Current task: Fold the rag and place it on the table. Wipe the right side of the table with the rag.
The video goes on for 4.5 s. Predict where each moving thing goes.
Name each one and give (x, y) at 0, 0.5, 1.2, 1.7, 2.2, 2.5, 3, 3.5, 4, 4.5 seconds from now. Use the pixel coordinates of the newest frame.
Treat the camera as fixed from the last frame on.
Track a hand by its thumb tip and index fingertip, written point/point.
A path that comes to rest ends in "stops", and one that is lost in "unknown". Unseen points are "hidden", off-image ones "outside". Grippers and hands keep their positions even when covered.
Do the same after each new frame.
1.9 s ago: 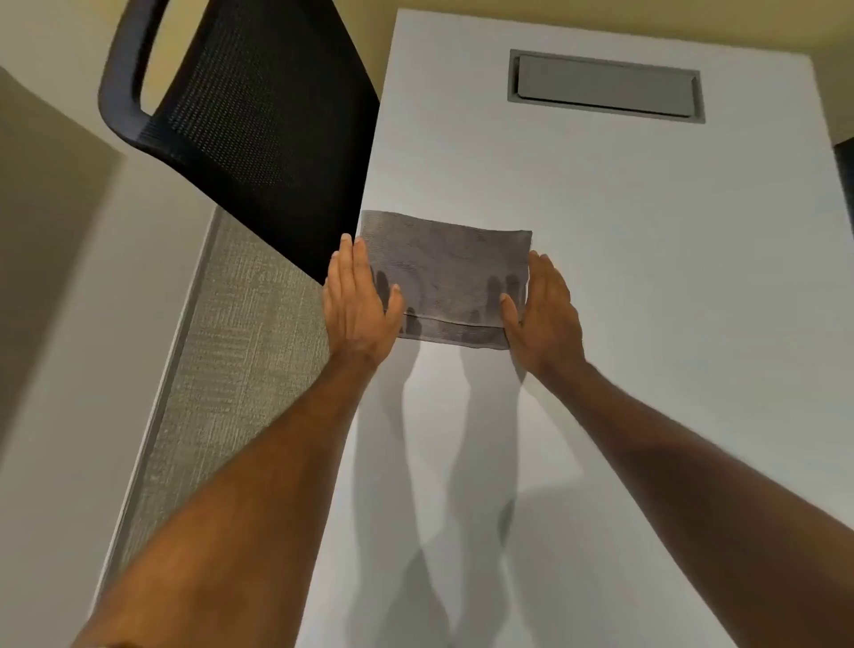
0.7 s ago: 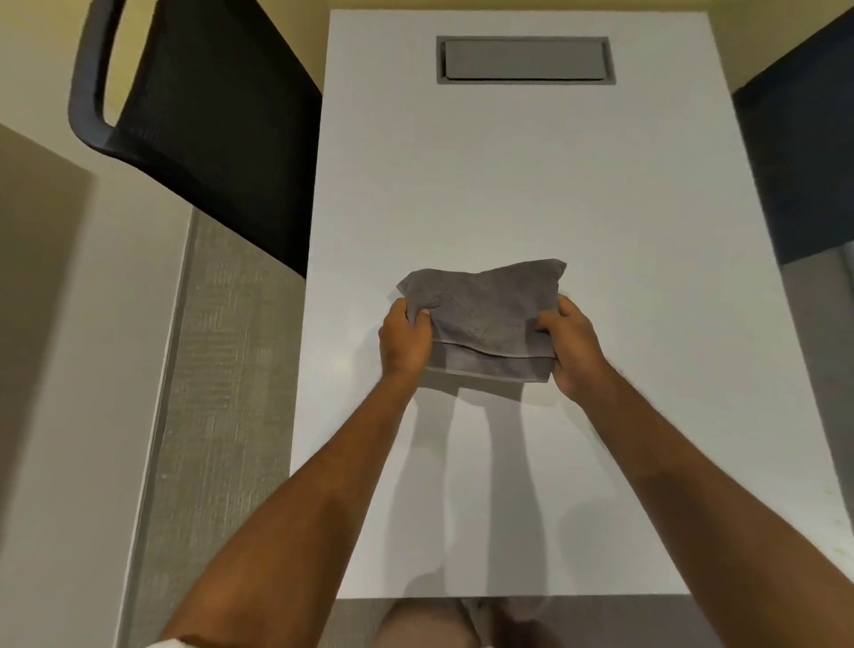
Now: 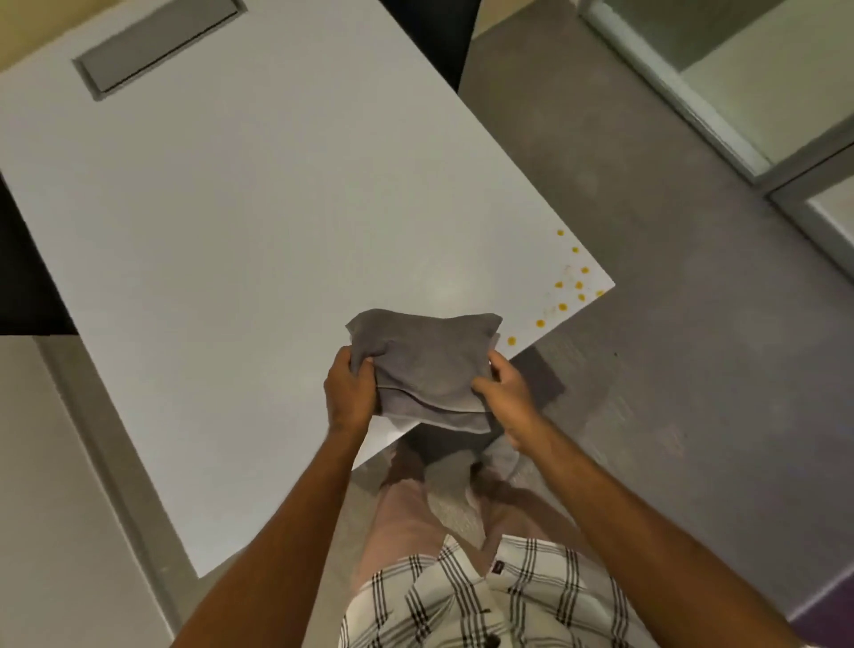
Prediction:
gray cloth rag: (427, 367) (410, 366) (438, 348) (483, 326) (510, 291) (532, 269) (538, 317) (470, 353) (486, 277) (484, 192)
left hand: (362, 356)/(364, 355) (366, 373)/(345, 346) (381, 311)/(375, 293) (421, 276)/(410, 248) (420, 272)/(407, 245) stops
right hand: (471, 387)/(471, 354) (472, 389)/(493, 354) (409, 307)/(467, 299) (464, 293)/(499, 272) (499, 262)/(518, 236) (527, 239)/(540, 213) (560, 295)/(588, 279) (447, 329)/(494, 314) (460, 246)/(480, 217) (464, 165)/(473, 138)

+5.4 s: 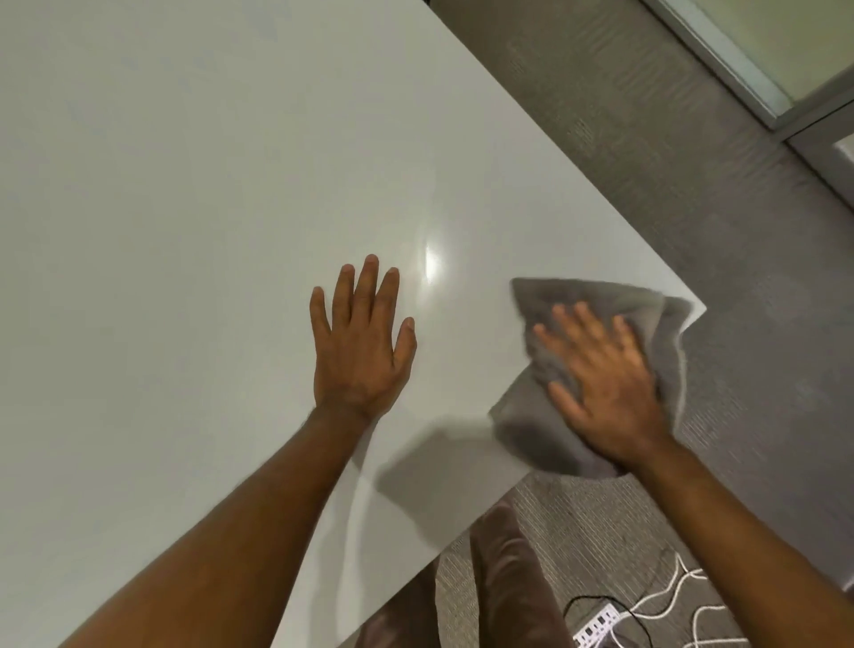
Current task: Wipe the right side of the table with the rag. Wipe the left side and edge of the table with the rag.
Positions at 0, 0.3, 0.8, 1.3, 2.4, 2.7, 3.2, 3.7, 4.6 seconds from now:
gray cloth rag: (594, 377) (627, 326) (411, 517) (384, 370) (426, 500) (541, 407) (613, 346) (436, 531) (513, 470)
left hand: (400, 320)/(380, 274) (398, 318)/(379, 271) (325, 353)/(299, 308) (257, 372)/(220, 336) (265, 375)/(225, 339) (276, 373)/(239, 338) (481, 319)/(464, 264) (502, 331)/(490, 276) (502, 332)/(489, 279)
right hand: (555, 365)/(552, 309) (641, 284)/(680, 252) (367, 509)/(395, 455) (336, 361)/(328, 309) (394, 478)/(421, 427) (515, 372)/(551, 330) (587, 310)/(627, 276) (462, 502)/(519, 507) (535, 448)/(577, 445)

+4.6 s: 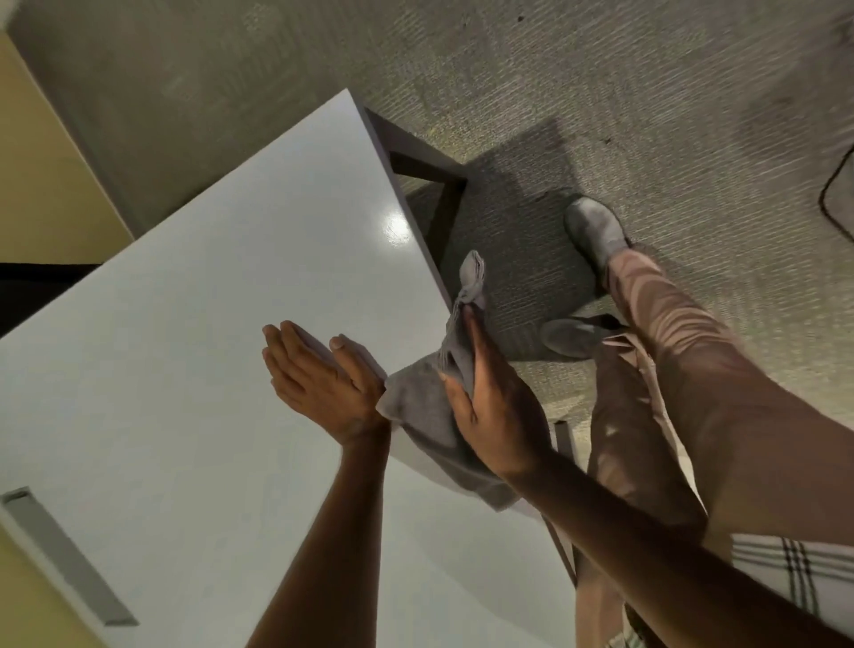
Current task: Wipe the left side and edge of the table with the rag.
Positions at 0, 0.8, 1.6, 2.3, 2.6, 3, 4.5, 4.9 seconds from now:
gray cloth rag: (447, 401) (343, 171) (404, 294) (354, 146) (323, 143) (259, 199) (306, 216) (265, 324)
left hand: (327, 344)/(281, 332) (328, 344)/(283, 329) (329, 344)/(283, 333) (184, 251)/(159, 273) (189, 249)/(162, 271) (191, 252)/(166, 275) (179, 313)/(167, 321) (229, 409)/(227, 425)
right hand: (440, 364)/(470, 301) (321, 106)/(350, 35) (372, 235)/(407, 163) (313, 113)/(309, 86) (264, 142)/(276, 118) (180, 210)/(181, 191) (298, 267)/(265, 223) (264, 375)/(224, 364)

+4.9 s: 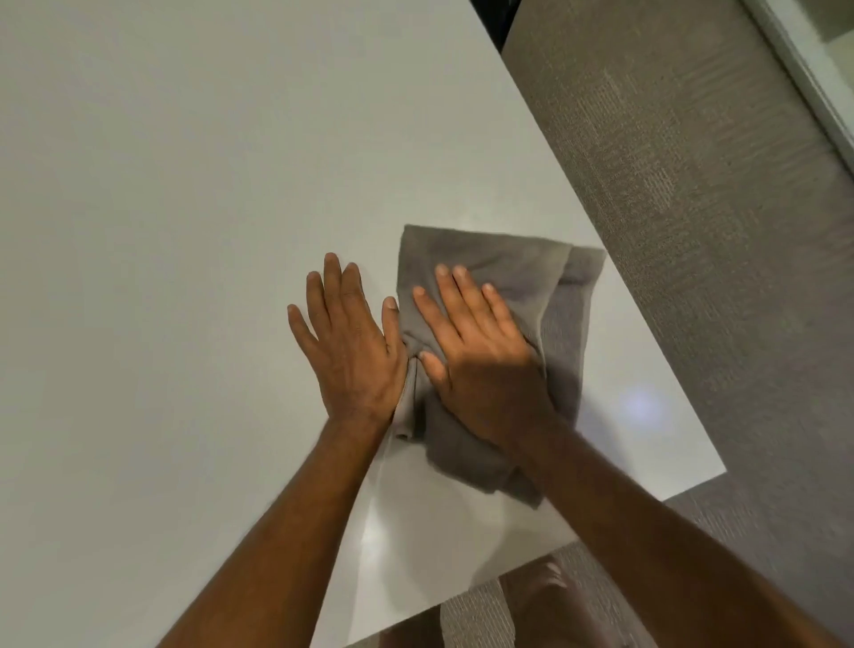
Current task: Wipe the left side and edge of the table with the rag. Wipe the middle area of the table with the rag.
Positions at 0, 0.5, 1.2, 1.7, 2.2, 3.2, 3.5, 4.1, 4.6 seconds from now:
gray cloth rag: (494, 354) (517, 177) (596, 417) (331, 424) (344, 547) (417, 537) (426, 527) (517, 503) (601, 391)
left hand: (383, 299)/(342, 266) (380, 302)/(340, 269) (386, 301)/(344, 271) (243, 475)/(216, 430) (240, 620)/(221, 563) (371, 499)/(326, 452) (377, 491)/(330, 450) (402, 466)/(371, 428) (369, 449)/(329, 401)
right hand: (429, 342)/(433, 286) (488, 136)/(506, 87) (571, 355)/(625, 316) (261, 436)/(267, 376) (325, 599)/(297, 540) (464, 606)/(576, 579) (456, 587)/(524, 574) (484, 534)/(528, 453) (518, 389)/(529, 331)

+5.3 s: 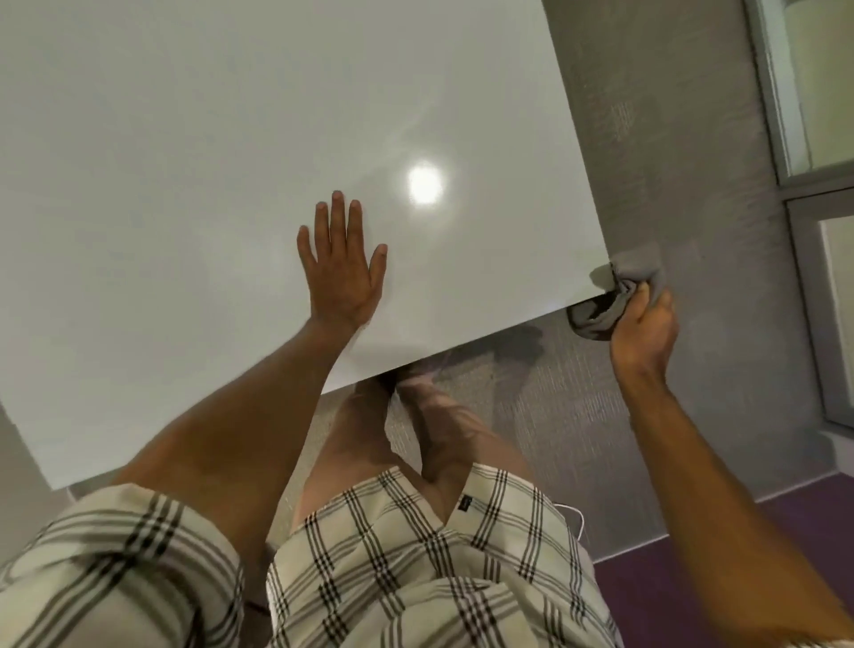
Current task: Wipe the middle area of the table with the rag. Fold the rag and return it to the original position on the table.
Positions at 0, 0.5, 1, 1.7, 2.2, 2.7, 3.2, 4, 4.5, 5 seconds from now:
gray cloth rag: (617, 302) (543, 258) (424, 315) (456, 298) (331, 285) (274, 479) (182, 434) outside outside outside
left hand: (375, 244)/(345, 203) (326, 289)/(292, 254) (328, 295)/(296, 257) (308, 317)/(281, 275) (231, 352)/(202, 318) (271, 411)/(280, 412) (117, 347)/(146, 395) outside outside outside
right hand: (646, 290)/(643, 294) (499, 268)/(532, 228) (388, 333)/(415, 299) (426, 299)/(458, 265) (267, 296)/(274, 251) (295, 482)/(279, 431) (214, 452)/(242, 338) outside outside outside

